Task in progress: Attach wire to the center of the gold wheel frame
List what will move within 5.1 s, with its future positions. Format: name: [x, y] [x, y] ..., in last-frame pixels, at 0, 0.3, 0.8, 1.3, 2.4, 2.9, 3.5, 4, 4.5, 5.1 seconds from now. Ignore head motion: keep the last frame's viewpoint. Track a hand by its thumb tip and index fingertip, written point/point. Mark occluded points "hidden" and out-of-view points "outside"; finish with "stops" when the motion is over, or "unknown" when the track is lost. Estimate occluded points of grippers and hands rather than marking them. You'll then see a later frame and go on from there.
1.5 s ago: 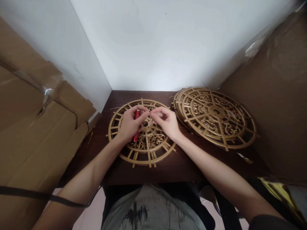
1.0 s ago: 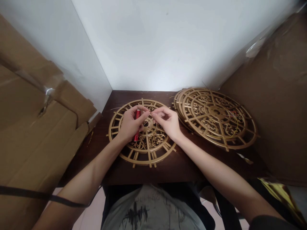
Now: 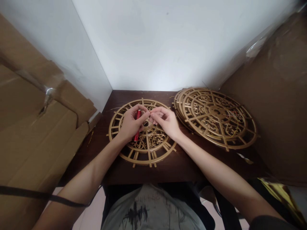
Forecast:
pair of red batteries: [138, 125] [138, 125] [138, 125] [139, 124] [137, 124] [137, 123] [138, 126] [138, 116] [143, 107] [148, 113]
left hand: [151, 114]/[148, 114] [152, 115]/[148, 114] [150, 113]/[146, 113] [150, 116]/[148, 114] [148, 110]/[144, 114] [148, 109]/[144, 112] [148, 110]/[145, 115] [137, 104]/[132, 104] [148, 110]/[147, 107] [152, 115]/[151, 107]
right hand: [151, 114]/[151, 114] [152, 112]/[152, 114] [150, 116]/[151, 114] [149, 117]/[149, 115] [147, 121]/[146, 121] [148, 119]/[148, 120] [149, 116]/[150, 118] [151, 114]/[150, 116] [151, 112]/[152, 116] [152, 112]/[151, 114]

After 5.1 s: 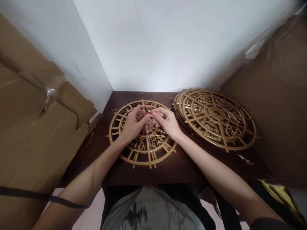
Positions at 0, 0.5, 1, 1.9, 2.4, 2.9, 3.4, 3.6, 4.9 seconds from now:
pair of red batteries: [148, 114] [149, 114] [149, 115] [148, 114] [146, 113] [142, 127] [142, 126] [143, 127] [144, 128]

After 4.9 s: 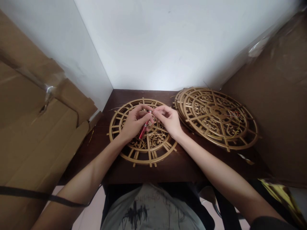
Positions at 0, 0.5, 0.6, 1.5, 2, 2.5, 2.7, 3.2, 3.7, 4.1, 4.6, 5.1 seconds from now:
pair of red batteries: [145, 127] [145, 127] [145, 127] [145, 127] [145, 127] [145, 127] [145, 127] [145, 127] [145, 126] [140, 122] [137, 120] [138, 120]
thin wire: [153, 111] [153, 112] [152, 112] [152, 113] [152, 112] [152, 112] [152, 112] [152, 112] [153, 111] [148, 114] [146, 116] [142, 130]
left hand: [153, 115]/[152, 111] [153, 115]/[152, 112] [154, 115]/[152, 112] [154, 115]/[152, 112] [154, 115]/[152, 111] [154, 116]/[152, 112] [154, 116]/[152, 111] [154, 116]/[152, 112] [154, 115]/[151, 111] [145, 108]/[143, 107] [143, 107]/[141, 106] [144, 106]/[141, 106]
right hand: [154, 112]/[154, 113] [153, 114]/[153, 114] [153, 114]/[154, 114] [153, 113]/[156, 113] [153, 112]/[154, 114] [153, 112]/[154, 113] [153, 112]/[154, 114] [153, 112]/[154, 113] [154, 112]/[155, 111] [152, 115]/[153, 112] [150, 119]/[148, 117] [144, 132]/[143, 132]

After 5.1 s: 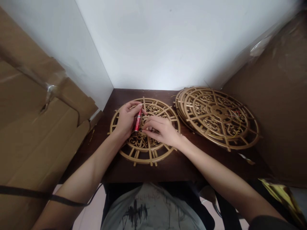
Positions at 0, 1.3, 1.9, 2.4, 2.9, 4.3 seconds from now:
pair of red batteries: [139, 119] [142, 120] [145, 120] stops
thin wire: [143, 129] [142, 133] [145, 134] stops

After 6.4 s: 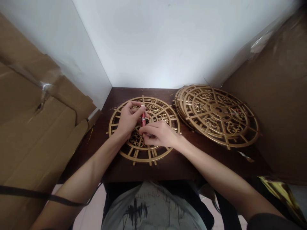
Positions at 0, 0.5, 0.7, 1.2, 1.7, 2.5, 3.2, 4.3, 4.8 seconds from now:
pair of red batteries: [143, 120] [144, 120] [144, 120] [143, 120] [144, 120] [141, 120] [136, 120] stops
thin wire: [144, 134] [145, 134] [145, 134] [144, 134] [144, 134] [143, 124] [142, 116] hidden [143, 119]
left hand: [147, 107]/[142, 107] [147, 107]/[143, 107] [147, 107]/[143, 107] [147, 107]/[142, 107] [147, 107]/[142, 107] [145, 106]/[141, 105] [141, 104]/[138, 103] [139, 102]/[137, 101] [141, 104]/[141, 101]
right hand: [146, 134]/[141, 135] [146, 135]/[141, 134] [146, 134]/[141, 135] [146, 134]/[140, 135] [146, 135]/[140, 135] [148, 127]/[142, 124] [153, 123]/[145, 126] [145, 128]/[137, 129] [148, 119]/[144, 121]

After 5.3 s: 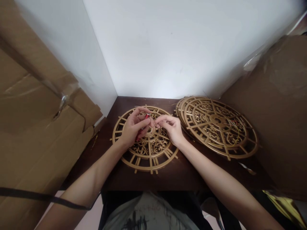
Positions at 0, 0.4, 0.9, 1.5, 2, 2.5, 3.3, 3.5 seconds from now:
pair of red batteries: [142, 125] [143, 120] [146, 121] [138, 117] [136, 116] [132, 116] hidden hidden
thin wire: [155, 123] [154, 123] [154, 125] [146, 127] [145, 128] [146, 128] [155, 118] [156, 118]
left hand: [151, 120]/[150, 114] [151, 122]/[147, 114] [154, 126]/[149, 114] [142, 121]/[140, 110] [142, 120]/[140, 109] [138, 113]/[141, 104] unknown
right hand: [159, 122]/[155, 123] [158, 123]/[155, 123] [159, 123]/[155, 125] [155, 129]/[146, 131] [154, 131]/[146, 133] [154, 130]/[145, 132] [159, 119]/[156, 118] [157, 119]/[158, 117]

